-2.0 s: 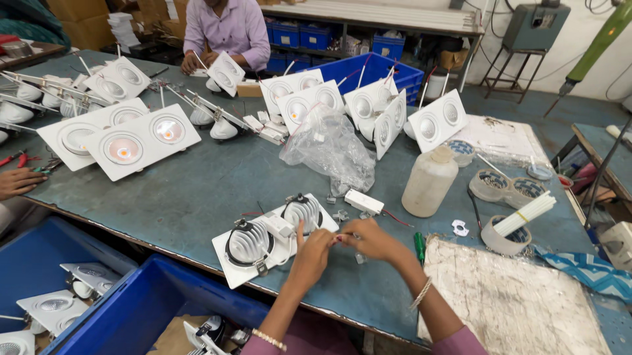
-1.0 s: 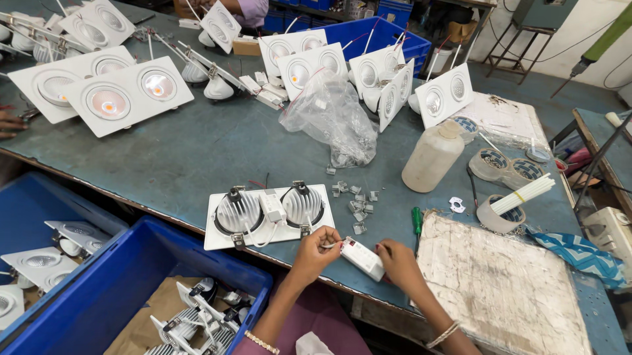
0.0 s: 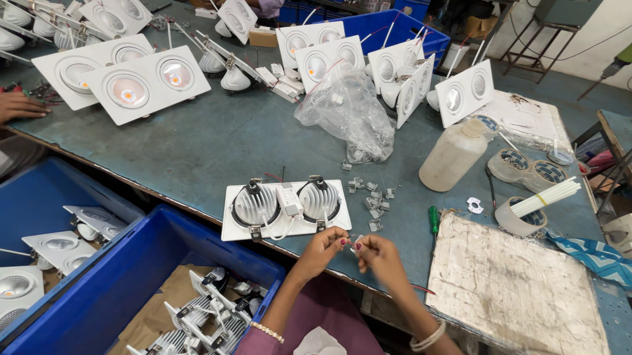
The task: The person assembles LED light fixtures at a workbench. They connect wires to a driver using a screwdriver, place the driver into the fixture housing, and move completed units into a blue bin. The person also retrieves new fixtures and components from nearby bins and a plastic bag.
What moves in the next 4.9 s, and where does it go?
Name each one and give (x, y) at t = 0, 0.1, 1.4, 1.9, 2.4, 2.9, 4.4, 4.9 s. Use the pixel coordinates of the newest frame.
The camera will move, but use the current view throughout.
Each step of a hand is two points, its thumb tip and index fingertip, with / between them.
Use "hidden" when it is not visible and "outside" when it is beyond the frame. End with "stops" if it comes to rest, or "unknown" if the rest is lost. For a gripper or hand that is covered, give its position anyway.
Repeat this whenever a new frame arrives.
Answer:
white LED driver box: (360, 246) (360, 245) (357, 248) (371, 257) stops
green-handled screwdriver: (433, 223) (433, 223) (433, 223) (422, 212) (408, 199) (405, 226) (393, 237) (390, 236)
left hand: (344, 241)/(347, 242) (344, 241)/(347, 242) (348, 250)/(349, 252) (346, 246)/(348, 244) (349, 243)/(350, 240) (352, 252)/(351, 248) (358, 256)/(356, 249) (361, 257)/(356, 252)
right hand: (359, 246)/(357, 248) (360, 247)/(358, 251) (356, 253)/(356, 249) (409, 219)/(413, 222) (400, 214)/(408, 202) (396, 227)/(395, 234) (402, 221)/(399, 248) (397, 222)/(395, 247)

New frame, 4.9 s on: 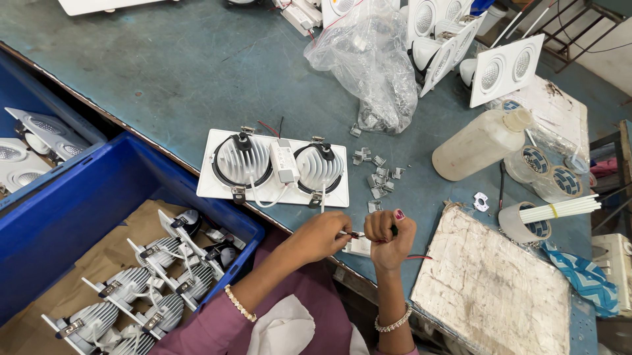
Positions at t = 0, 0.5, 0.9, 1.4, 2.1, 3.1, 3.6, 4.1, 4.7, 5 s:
green-handled screwdriver: (392, 231) (390, 232) (389, 234) (387, 236) (375, 251) (386, 240) (370, 252) (380, 245) (373, 245) (387, 247)
left hand: (349, 239)/(345, 232) (349, 238)/(347, 231) (352, 237)/(349, 230) (346, 233)/(349, 225) (346, 224)/(346, 224) stops
right hand: (401, 215)/(391, 239) (396, 213)/(387, 237) (394, 213)/(386, 237) (395, 215)/(387, 238) (353, 241)/(356, 224) (367, 232)/(368, 228) (356, 239)/(357, 234) (364, 227)/(367, 233) (360, 236)/(361, 234) (371, 228)/(373, 233)

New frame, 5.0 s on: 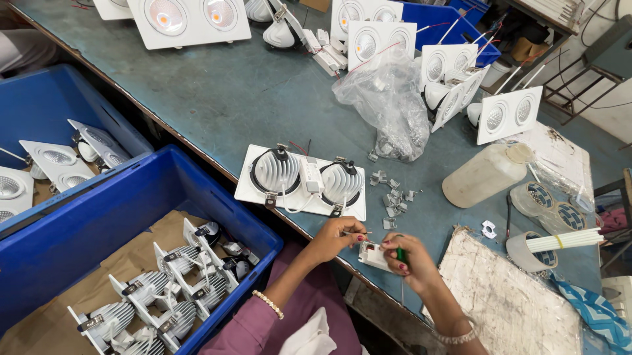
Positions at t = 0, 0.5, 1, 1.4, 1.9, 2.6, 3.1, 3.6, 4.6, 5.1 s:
green-handled screwdriver: (401, 256) (389, 245) (386, 236) (393, 240) (390, 243) (435, 237) (424, 246) (417, 245) (409, 243) (411, 244)
left hand: (363, 239)/(364, 238) (361, 241)/(361, 242) (361, 244)/(362, 244) (362, 244)/(362, 244) (363, 243)/(362, 243) (365, 243)/(365, 240) (360, 244)/(363, 240) (360, 245)/(365, 242) (355, 252)/(364, 242) (359, 255)/(368, 243)
right hand: (385, 242)/(387, 248) (375, 242)/(372, 230) (374, 239)/(375, 242) (381, 239)/(378, 230) (376, 246)/(374, 241) (441, 219)/(441, 238) (434, 224)/(425, 248) (424, 224)/(419, 250) (415, 223)/(412, 249) (417, 225)/(413, 249)

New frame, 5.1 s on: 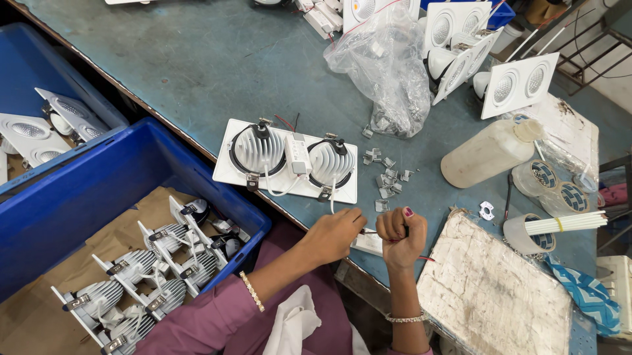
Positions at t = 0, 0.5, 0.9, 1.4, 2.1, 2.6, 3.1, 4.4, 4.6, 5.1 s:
green-handled screwdriver: (403, 231) (408, 240) (406, 227) (403, 198) (402, 200) (391, 208) (375, 207) (375, 228) (378, 226) (393, 232)
left hand: (348, 238)/(358, 227) (356, 235)/(356, 229) stops
right hand: (410, 210)/(405, 235) (411, 212)/(406, 237) (411, 213)/(407, 237) (414, 214)/(410, 239) (420, 218)/(412, 243) (415, 213)/(411, 238) (399, 207)/(400, 232) stops

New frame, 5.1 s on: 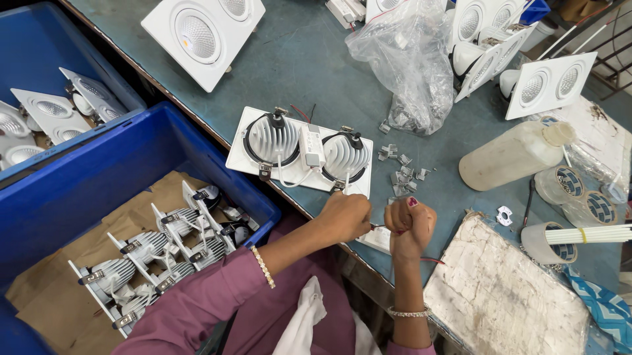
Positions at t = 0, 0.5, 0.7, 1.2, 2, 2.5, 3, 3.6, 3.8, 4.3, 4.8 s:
green-handled screwdriver: (401, 224) (408, 228) (409, 229) (432, 225) (409, 217) (423, 242) stops
small grey terminal cover: (391, 200) (391, 200) (391, 200) (391, 200) (391, 200) (406, 199) (377, 213) stops
right hand: (412, 202)/(411, 227) (410, 201)/(408, 227) (412, 202)/(410, 226) (437, 197)/(430, 220) (395, 214)/(398, 199) (406, 205)/(411, 197) (382, 221)/(379, 205) (385, 227)/(385, 209) stops

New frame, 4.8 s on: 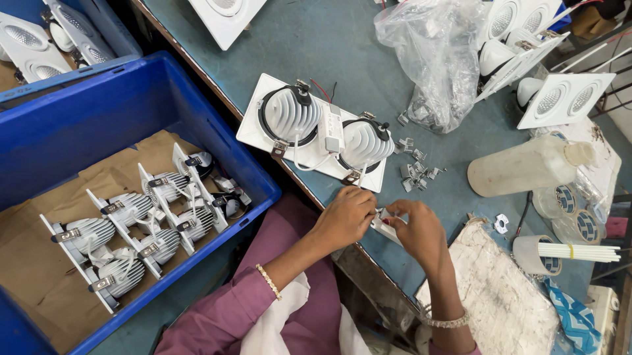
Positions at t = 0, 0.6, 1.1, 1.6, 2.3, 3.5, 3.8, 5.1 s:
white twin LED downlight fixture: (316, 132) (316, 132) (316, 132) (316, 132) (316, 132) (320, 131) (316, 128) outside
white LED driver box: (387, 229) (382, 233) (387, 231) (386, 232) (374, 165) (326, 113) (310, 107) outside
left hand: (372, 218)/(371, 215) (381, 223)/(379, 209) (378, 228)/(376, 215) (375, 229)/(379, 212) (356, 155)/(345, 144) (331, 163)/(300, 143) (315, 141)/(294, 127) outside
right hand: (388, 220)/(390, 208) (385, 229)/(387, 217) (381, 231)/(387, 215) (379, 231)/(386, 213) (373, 169)/(391, 161) (375, 142)/(375, 163) (368, 152)/(358, 158) unknown

